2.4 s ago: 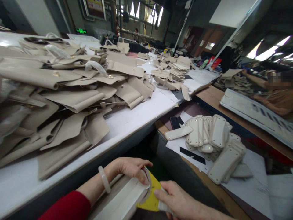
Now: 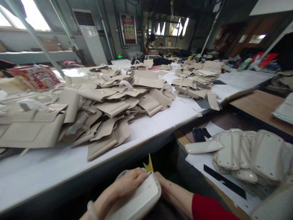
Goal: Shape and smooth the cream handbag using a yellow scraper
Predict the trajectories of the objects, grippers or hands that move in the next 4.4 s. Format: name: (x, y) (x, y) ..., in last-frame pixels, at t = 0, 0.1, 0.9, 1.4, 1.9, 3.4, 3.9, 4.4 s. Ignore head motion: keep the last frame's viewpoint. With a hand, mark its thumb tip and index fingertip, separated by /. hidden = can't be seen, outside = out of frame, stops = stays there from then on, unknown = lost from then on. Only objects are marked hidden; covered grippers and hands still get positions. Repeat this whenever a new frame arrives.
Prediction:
cream handbag: (136, 200) (133, 202) (136, 200) (136, 200) (128, 211) hidden hidden outside
yellow scraper: (149, 167) (156, 166) (159, 170) (159, 173) (158, 184) (76, 217) (80, 214) (82, 214)
left hand: (148, 173)/(146, 184) (148, 174)/(146, 185) (149, 176)/(149, 158) (149, 172)/(151, 174) (149, 177)/(153, 172) unknown
right hand: (146, 172)/(149, 178) (153, 170)/(156, 174) (149, 164)/(159, 162) (148, 165)/(157, 163) (149, 170)/(157, 173) outside/(71, 212) outside/(73, 215) outside/(73, 216)

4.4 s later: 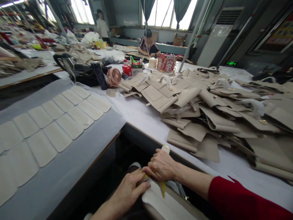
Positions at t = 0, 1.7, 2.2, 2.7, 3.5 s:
cream handbag: (168, 205) (183, 219) (183, 219) (183, 219) outside
yellow scraper: (161, 180) outside outside outside outside
right hand: (144, 169)/(154, 171) outside/(126, 211) (142, 208)/(131, 202) (145, 210)/(129, 212) (152, 216)/(137, 214)

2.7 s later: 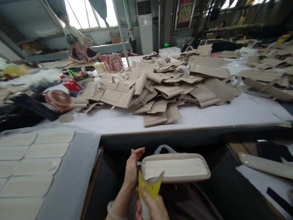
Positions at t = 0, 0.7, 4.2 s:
cream handbag: (176, 167) (180, 167) (174, 150)
yellow scraper: (149, 189) (159, 185) (200, 113)
cream studded base panel: (268, 167) (268, 167) (183, 166)
right hand: (144, 184)/(136, 197) (150, 182)/(143, 192) (214, 162)/(212, 171)

